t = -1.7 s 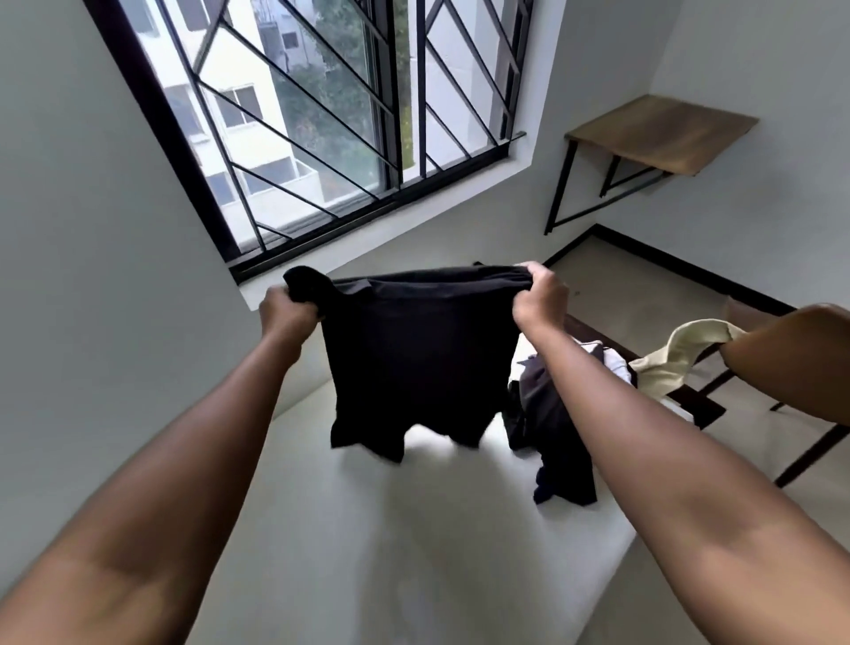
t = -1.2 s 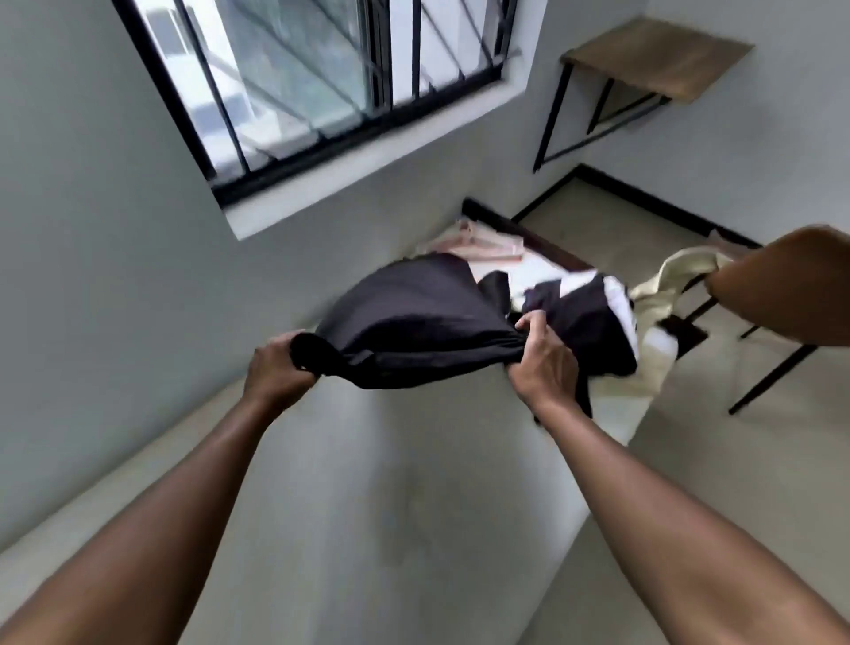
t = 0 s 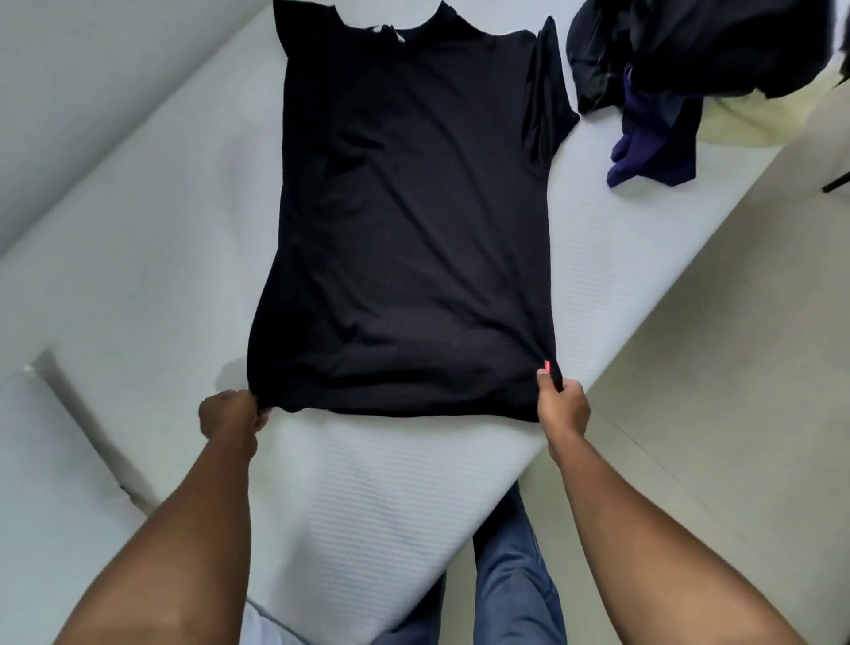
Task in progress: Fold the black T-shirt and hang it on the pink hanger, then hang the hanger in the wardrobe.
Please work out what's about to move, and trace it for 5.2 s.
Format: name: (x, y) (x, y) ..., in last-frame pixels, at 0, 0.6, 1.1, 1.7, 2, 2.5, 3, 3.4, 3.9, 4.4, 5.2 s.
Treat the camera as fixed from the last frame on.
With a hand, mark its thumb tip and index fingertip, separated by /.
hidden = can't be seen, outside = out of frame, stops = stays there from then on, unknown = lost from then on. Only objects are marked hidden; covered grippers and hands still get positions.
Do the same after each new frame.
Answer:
black T-shirt: (412, 226) (418, 256) (418, 256) (421, 230) (422, 230) (422, 217) (403, 226) (399, 263) (393, 248) (375, 260) (399, 246)
left hand: (265, 405)/(252, 400) (342, 344)/(302, 338) (424, 235)/(412, 204) (392, 47)/(383, 38) (411, 67)/(402, 46) (414, 79)/(407, 75) (412, 95)/(436, 114) (452, 169)/(434, 165) (413, 144)/(415, 136) (367, 129)/(366, 145) (380, 69)/(372, 70)
right hand: (541, 372)/(548, 390) (535, 365)/(559, 368) (532, 241)/(553, 242) (550, 105)/(554, 125) (553, 107)/(551, 129) (557, 97)/(559, 119) (468, 116)/(472, 100) (523, 288)/(538, 294) (517, 395)/(528, 386) (497, 338)/(498, 349) (493, 38)/(502, 51)

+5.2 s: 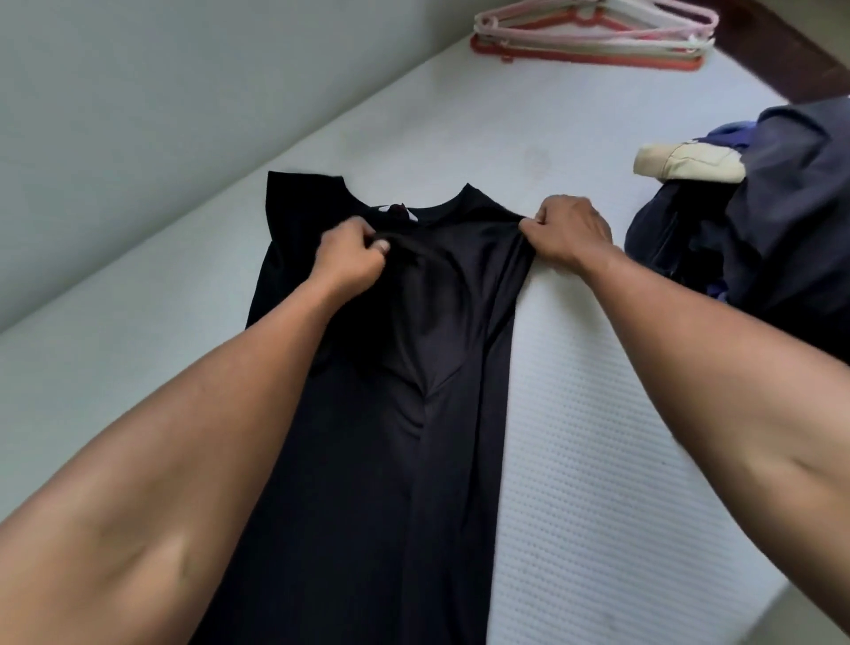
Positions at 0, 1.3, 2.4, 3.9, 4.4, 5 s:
black T-shirt: (385, 432) (383, 421) (364, 448) (364, 448) (381, 435) (368, 415)
left hand: (384, 246)/(375, 244) (354, 268)/(336, 294) (392, 436)/(376, 459) (334, 453)/(328, 464) (343, 342)/(331, 338) (488, 370)/(498, 324)
right hand: (530, 227)/(540, 239) (484, 398)/(480, 388) (506, 367)/(522, 357) (471, 475)/(489, 460) (503, 364)/(505, 351) (516, 283)/(500, 303)

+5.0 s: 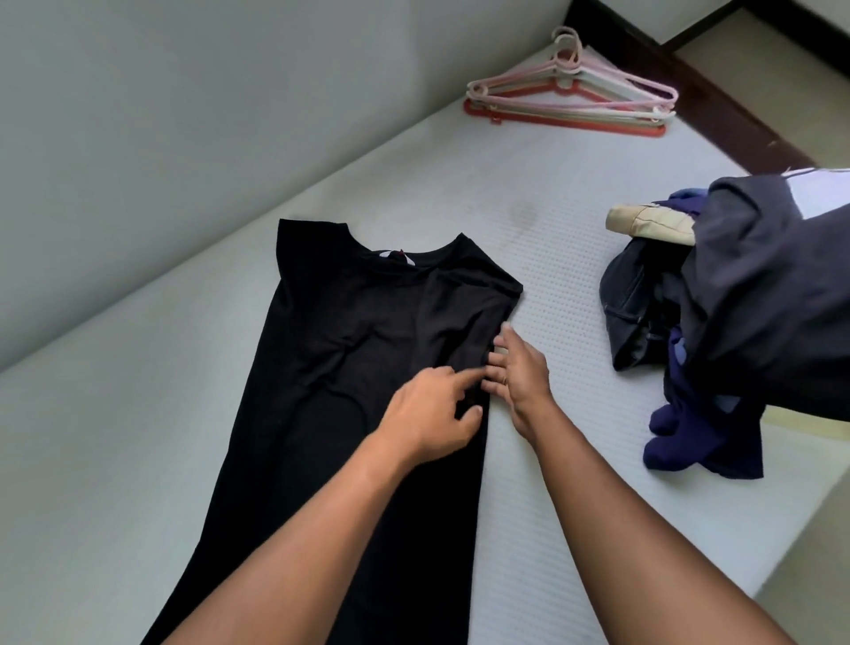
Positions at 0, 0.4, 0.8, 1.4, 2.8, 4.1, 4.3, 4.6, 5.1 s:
black T-shirt: (365, 446) (357, 448) (345, 473) (316, 491) (310, 535) (358, 458) (359, 444) (360, 427) (353, 428)
left hand: (477, 407)/(486, 364) (414, 435)/(426, 410) (278, 459)/(264, 436) (207, 533)/(228, 518) outside (245, 350)/(246, 348) (272, 318)/(292, 322) (284, 288)/(300, 289) (272, 305)/(290, 303)
right hand: (502, 327)/(488, 343) (476, 324)/(499, 299) (397, 410)/(392, 392) (320, 528)/(317, 518) outside (381, 357)/(391, 357) (386, 348)/(394, 358) (393, 338)/(397, 359) (391, 339)/(397, 359)

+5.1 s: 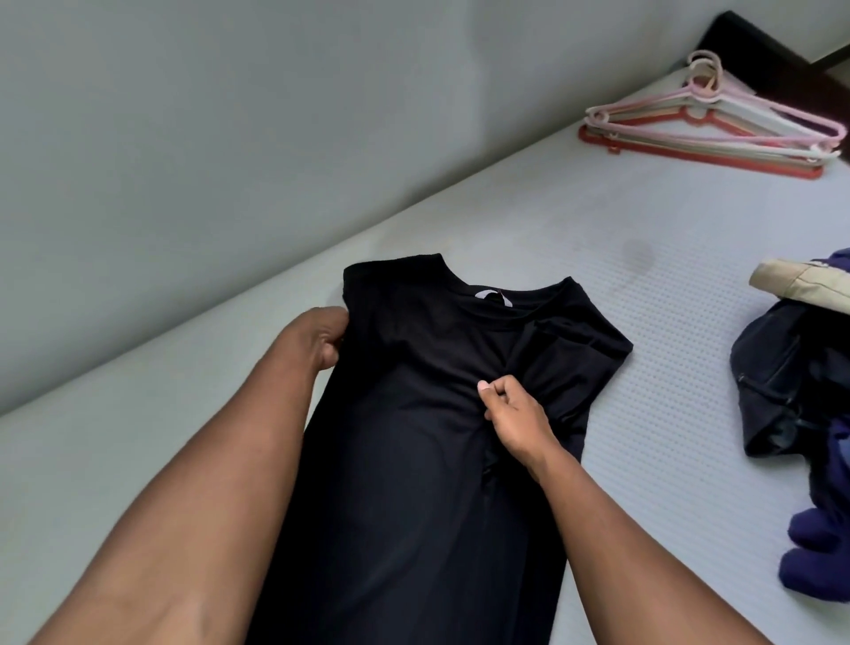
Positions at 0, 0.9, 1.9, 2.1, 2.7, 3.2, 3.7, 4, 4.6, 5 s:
black T-shirt: (432, 472) (431, 466) (402, 504) (388, 519) (368, 541) (354, 568) (383, 582) (391, 579) (434, 489) (427, 479)
left hand: (363, 329)/(381, 329) (415, 321)/(410, 301) (282, 513)/(261, 523) (192, 535)/(174, 581) (170, 583)/(153, 584) outside outside outside (315, 330)/(314, 332) (361, 282)/(358, 272)
right hand: (482, 381)/(486, 403) (481, 383)/(485, 405) (467, 386)/(482, 403) (450, 397)/(477, 401) (309, 537)/(304, 543) (244, 477)/(257, 477) (352, 519)/(346, 547) (359, 484)/(368, 494) (404, 376)/(421, 401) (430, 338)/(420, 396)

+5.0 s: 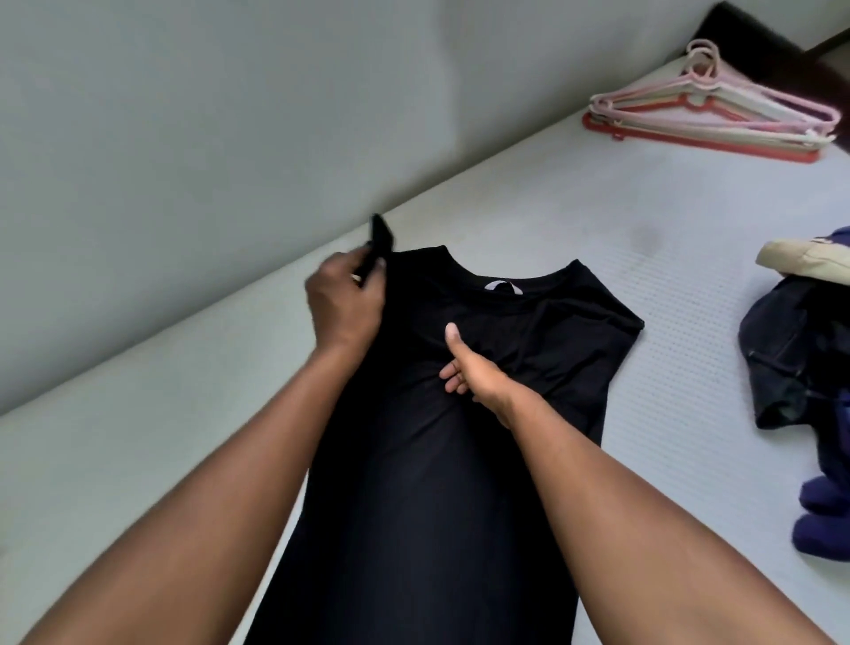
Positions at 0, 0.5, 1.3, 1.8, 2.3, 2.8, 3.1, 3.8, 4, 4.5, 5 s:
black T-shirt: (452, 459) (463, 468) (465, 472) (476, 470) (472, 455) (477, 457) (448, 500) (448, 500) (448, 500) (431, 494) (435, 492)
left hand: (381, 264)/(376, 255) (396, 395)/(376, 370) (528, 475)/(548, 456) (391, 380)/(375, 368) (401, 358)/(390, 375) (362, 325)/(388, 376) (282, 461)/(287, 467) outside outside (545, 465)/(520, 478) (502, 466)/(504, 482)
right hand: (449, 321)/(437, 380) (500, 320)/(513, 331) (549, 338)/(550, 380) (599, 379)/(607, 406) (420, 270)/(430, 257) (467, 234)/(484, 220) (442, 462)/(440, 445) outside outside (618, 391)/(641, 367) (625, 365)/(622, 375)

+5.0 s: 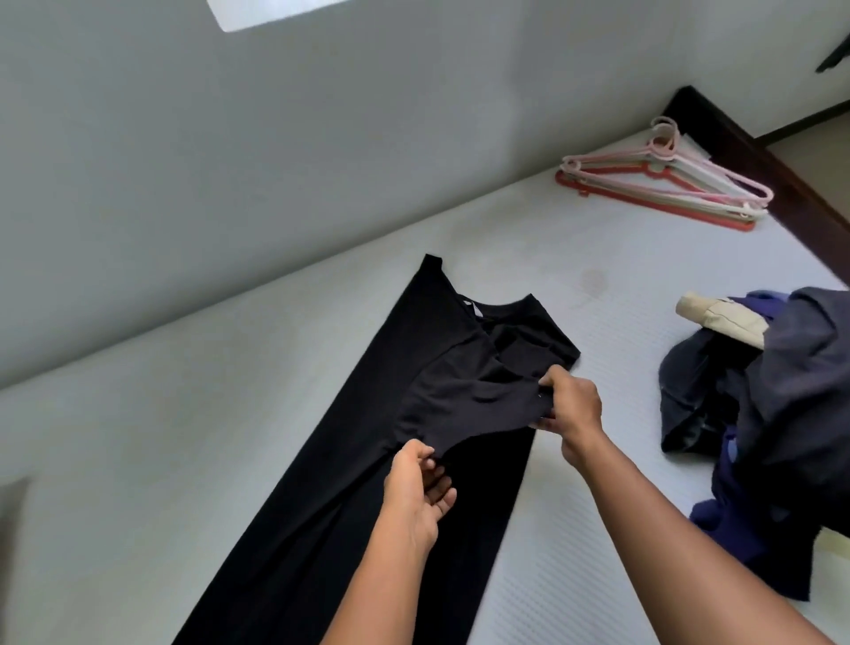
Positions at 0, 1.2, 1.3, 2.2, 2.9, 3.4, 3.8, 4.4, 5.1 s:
black T-shirt: (392, 479) (390, 476) (391, 473) (391, 476) (398, 499) (392, 498) (404, 492) (405, 428) (405, 428)
left hand: (436, 453)/(433, 465) (395, 428)/(375, 442) (394, 413)/(375, 432) (381, 424)/(353, 415) (310, 479)/(287, 462) outside/(208, 636) outside (476, 450)/(475, 417) (580, 323)/(580, 280)
right hand: (545, 384)/(540, 392) (491, 341)/(481, 331) (478, 324)/(470, 313) (469, 349)/(466, 330) (510, 430)/(519, 406) outside outside (545, 506)/(565, 483) (640, 248)/(641, 228)

